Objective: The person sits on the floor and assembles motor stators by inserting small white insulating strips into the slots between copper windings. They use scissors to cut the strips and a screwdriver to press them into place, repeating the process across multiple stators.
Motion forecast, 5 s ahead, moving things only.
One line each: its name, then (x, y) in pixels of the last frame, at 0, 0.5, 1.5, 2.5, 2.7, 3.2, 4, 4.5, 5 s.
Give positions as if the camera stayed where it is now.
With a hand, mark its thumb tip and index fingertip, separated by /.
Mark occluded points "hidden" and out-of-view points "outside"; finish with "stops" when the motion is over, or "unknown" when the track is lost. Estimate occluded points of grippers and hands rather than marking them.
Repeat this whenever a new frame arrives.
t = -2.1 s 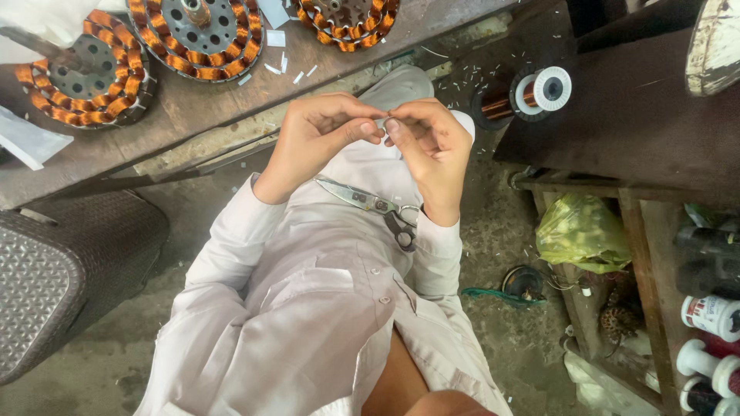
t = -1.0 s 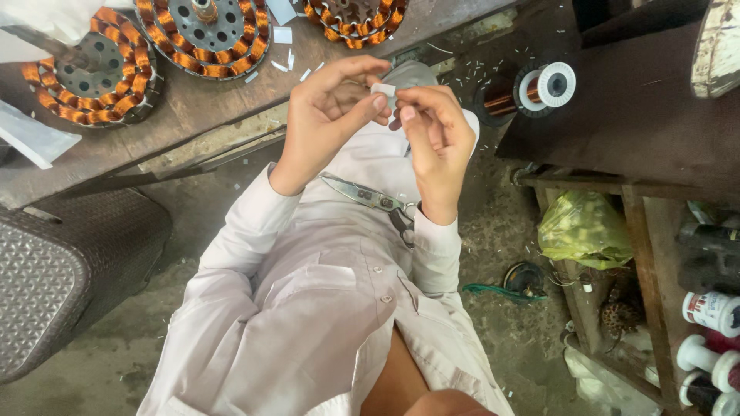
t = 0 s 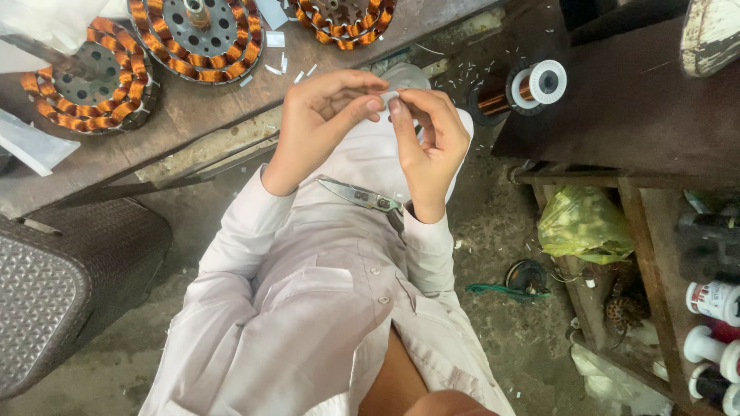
copper-wound motor stator: (342, 12) (342, 12) (342, 12) (342, 12) (363, 11) outside outside outside outside
small white insulating piece: (390, 99) (387, 99) (388, 100) (428, 79) (424, 72) (422, 17) (398, 17) (406, 13) (413, 7)
right hand: (394, 106)/(399, 96) (389, 109)/(395, 98) (392, 108)/(397, 101) (432, 85)/(444, 76) (427, 82)/(443, 71) (428, 32)/(435, 25) (413, 35)/(412, 21) (418, 28)/(418, 13) (422, 21)/(423, 9)

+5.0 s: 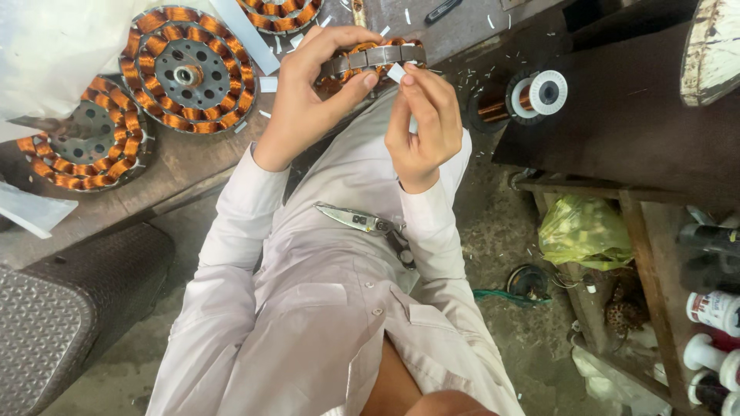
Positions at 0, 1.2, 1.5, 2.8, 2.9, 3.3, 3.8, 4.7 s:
copper-wound motor stator: (370, 59) (370, 62) (360, 65) (379, 85) (387, 89) (386, 91) (385, 91) (390, 83)
small white insulating piece: (397, 73) (389, 73) (384, 75) (383, 99) (388, 102) (389, 107) (392, 107) (391, 88)
left hand: (371, 81)/(371, 40) (375, 87)/(374, 46) (373, 87)/(369, 45) (392, 114)/(379, 70) (393, 113)/(381, 75) (398, 122)/(383, 78) (403, 117)/(388, 82) (400, 102)/(385, 72)
right hand: (407, 82)/(407, 79) (401, 87)/(399, 77) (396, 91)/(392, 77) (387, 118)/(397, 57) (374, 128)/(399, 62) (377, 135)/(399, 73) (388, 131)/(402, 78) (372, 120)/(401, 63)

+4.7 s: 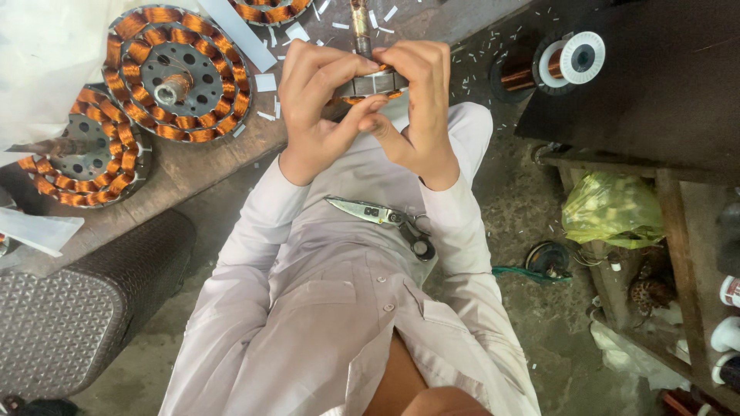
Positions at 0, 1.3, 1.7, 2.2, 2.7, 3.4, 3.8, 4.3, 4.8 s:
copper-wound motor stator: (370, 84) (357, 84) (366, 96) (368, 99) (370, 95) (380, 38) (381, 35) (364, 18) (324, 19)
left hand: (386, 100)/(367, 68) (380, 108)/(365, 68) (381, 114)/(370, 79) (383, 120)/(371, 80) (384, 116)/(374, 78) (374, 73)/(355, 27) (376, 58)/(352, 34) (349, 15)/outside (321, 53)/(302, 16)
right hand: (355, 124)/(385, 55) (344, 134)/(384, 56) (348, 142)/(386, 68) (349, 144)/(386, 77) (348, 137)/(390, 69) (394, 72)/(438, 19) (400, 63)/(406, 46) (381, 23)/outside (417, 223)/(422, 206)

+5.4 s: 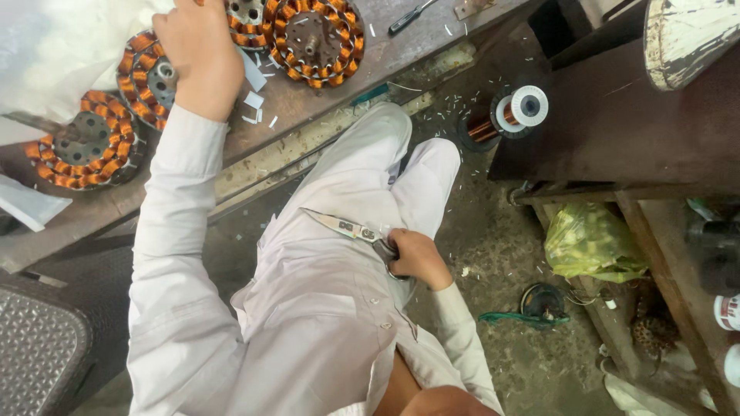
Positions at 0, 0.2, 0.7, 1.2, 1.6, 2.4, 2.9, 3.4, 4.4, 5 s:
metal scissors with dark handles: (360, 232) (350, 226) (298, 180) (289, 174) (291, 175) (291, 178) (291, 172) (287, 163) (283, 174) (282, 175)
long white insulating strip: (251, 72) (254, 68) (239, 55) (254, 102) (269, 108) (278, 111) (266, 101) (244, 69) stops
small white insulating square: hidden hidden hidden hidden hidden hidden hidden (213, 114) (231, 142) (231, 144)
left hand: (205, 34)/(216, 7) (212, 23)/(217, 18) (201, 89)/(198, 83) (220, 119)/(207, 103) (224, 121)/(212, 108) (230, 131)/(218, 115) (215, 133)/(201, 118) (201, 132)/(190, 116) (206, 156)/(194, 143) (207, 157)/(197, 144)
right hand: (396, 263)/(396, 247) (373, 253)/(380, 244) (293, 212)/(293, 201) (277, 208)/(294, 204) (281, 203)/(294, 200) (276, 201)/(291, 197) (289, 205)/(301, 198) (287, 205)/(297, 196) (273, 210)/(282, 200) (275, 209)/(284, 201)

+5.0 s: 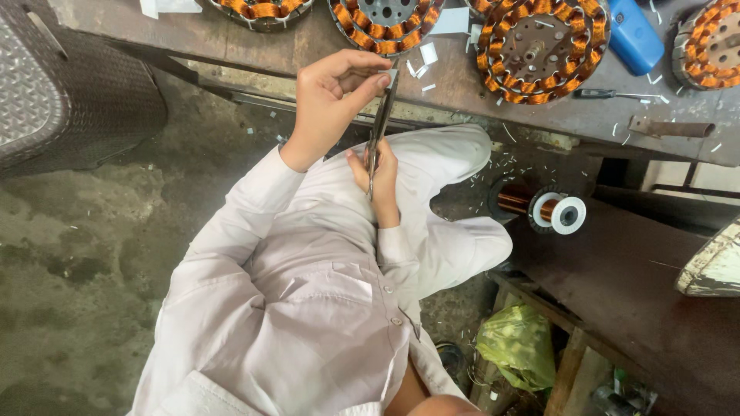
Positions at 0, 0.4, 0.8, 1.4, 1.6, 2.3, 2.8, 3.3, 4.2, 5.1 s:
copper-wound motor stator: (541, 46) (541, 46) (541, 46) (541, 46) (541, 46) (541, 46) (541, 46) (541, 46) (541, 46) (568, 79)
metal scissors with dark handles: (378, 129) (382, 125) (378, 130) (376, 128) (384, 135) (382, 242) (394, 234) (446, 184) (389, 220) (389, 220)
small white insulating square: (387, 79) (392, 67) (375, 69) (374, 70) (369, 66) (350, 48) stops
small white insulating piece: (429, 53) (429, 53) (429, 53) (429, 53) (429, 53) hidden hidden (454, 158) (461, 165) (501, 196)
left hand: (383, 81)/(385, 62) (387, 74)/(391, 55) (383, 76)/(384, 56) (384, 75)/(385, 57) (366, 63)/(368, 51) (437, 117)/(457, 70) (456, 127)/(458, 119) (466, 163)/(473, 151) (479, 173)/(490, 164) (600, 60)/(658, 36)
right hand: (350, 153)/(364, 154) (353, 152)/(370, 159) (353, 149)/(373, 159) (358, 146)/(375, 157) (362, 150)/(377, 163) (398, 286)/(408, 262) (390, 268)/(407, 264) (409, 210)/(434, 200) (438, 256)/(452, 237) (527, 208)/(537, 213)

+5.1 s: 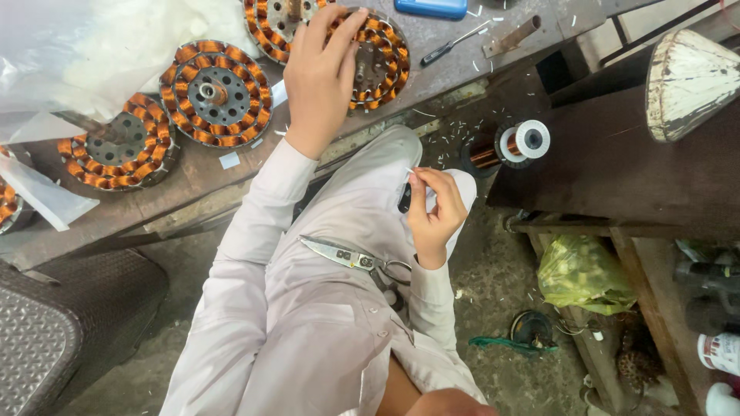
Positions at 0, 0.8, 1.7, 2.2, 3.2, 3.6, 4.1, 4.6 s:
copper-wound motor stator: (368, 64) (381, 70) (386, 68) (389, 68) (391, 64) (390, 65) (395, 62) (392, 69)
small white insulating piece: (412, 172) (402, 85) (397, 70) (400, 72) (398, 65) (399, 61) (413, 55) (423, 60)
left hand: (355, 45)/(361, 8) (375, 73)/(360, 56) (386, 84)/(374, 73) (389, 82)/(375, 73) (387, 85)/(384, 70) (390, 77)/(376, 32) (402, 63)/(397, 36) (396, 69)/(397, 40)
right hand: (414, 174)/(421, 173) (411, 91)/(416, 89) (405, 74)/(409, 75) (406, 76)/(409, 77) (405, 84)/(399, 71) (405, 78)/(399, 66) (415, 75)/(413, 62) (429, 62)/(431, 59)

